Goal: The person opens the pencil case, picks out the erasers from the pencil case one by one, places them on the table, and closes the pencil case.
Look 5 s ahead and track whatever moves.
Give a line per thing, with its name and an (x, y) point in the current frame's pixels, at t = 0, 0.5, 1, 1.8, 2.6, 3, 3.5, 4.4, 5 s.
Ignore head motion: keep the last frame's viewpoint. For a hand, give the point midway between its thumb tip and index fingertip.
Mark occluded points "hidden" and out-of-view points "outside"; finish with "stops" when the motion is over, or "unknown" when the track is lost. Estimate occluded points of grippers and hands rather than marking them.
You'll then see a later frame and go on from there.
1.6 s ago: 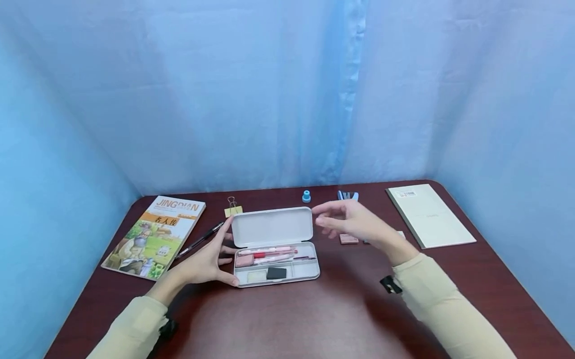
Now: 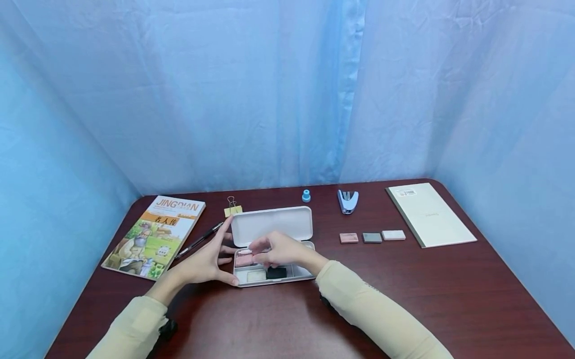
pink eraser: (244, 259) (244, 259) (244, 260) (246, 261) (250, 257) (263, 252) (302, 241) (348, 253) (352, 255)
right hand: (256, 253) (256, 254) (253, 255) (252, 269) (257, 259) (270, 254) (309, 243) (355, 252) (357, 249)

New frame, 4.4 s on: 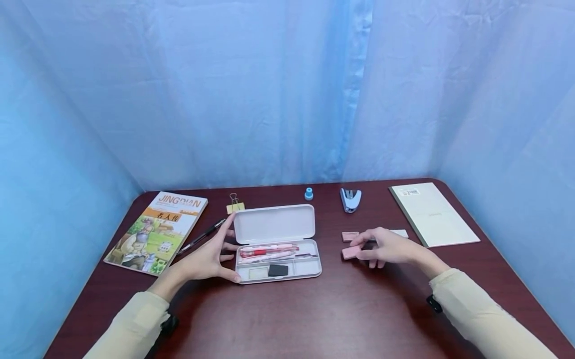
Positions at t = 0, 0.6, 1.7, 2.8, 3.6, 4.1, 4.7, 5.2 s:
right hand: (358, 251) (359, 248) (336, 229) (291, 266) (290, 269) stops

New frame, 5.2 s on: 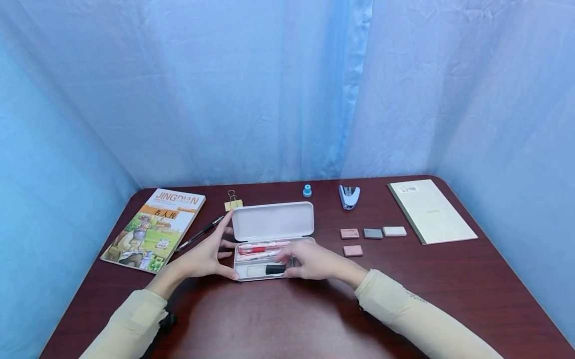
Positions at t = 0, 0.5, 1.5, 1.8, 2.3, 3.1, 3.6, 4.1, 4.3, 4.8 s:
black eraser: (275, 268) (275, 270) (275, 268) (285, 259) (342, 249) (377, 253) stops
right hand: (284, 266) (284, 269) (284, 264) (295, 255) (350, 246) (383, 248) (384, 244) (375, 238) (359, 240) (294, 249)

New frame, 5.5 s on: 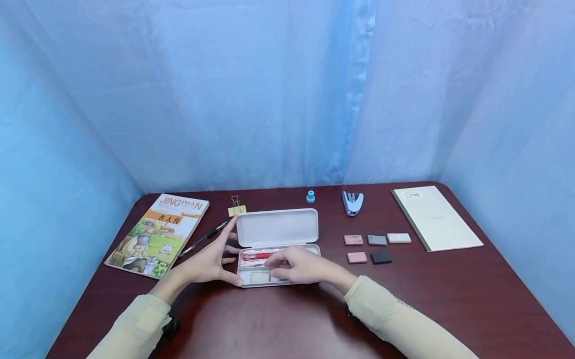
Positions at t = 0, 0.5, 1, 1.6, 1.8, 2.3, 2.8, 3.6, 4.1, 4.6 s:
off-white eraser: (260, 276) (260, 276) (260, 276) (258, 276) (257, 277) (258, 277) (259, 274) (331, 257) (394, 251) (410, 258)
right hand: (273, 269) (271, 273) (271, 273) (268, 276) (267, 281) (268, 276) (268, 270) (338, 251) (400, 245) (416, 251)

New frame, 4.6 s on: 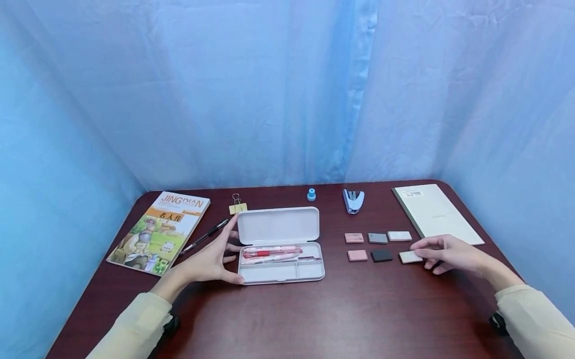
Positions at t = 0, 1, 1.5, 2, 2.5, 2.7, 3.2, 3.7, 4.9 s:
white pencil case: (280, 246) (280, 246) (280, 246) (280, 246) (279, 246) (279, 246) (279, 246) (279, 248) (279, 262)
left hand: (247, 244) (247, 244) (247, 244) (245, 243) (239, 228) (241, 227) (243, 231) (241, 231) (247, 252)
right hand: (417, 250) (413, 252) (414, 250) (405, 226) (355, 222) (342, 220) (324, 220) (324, 222) (320, 246)

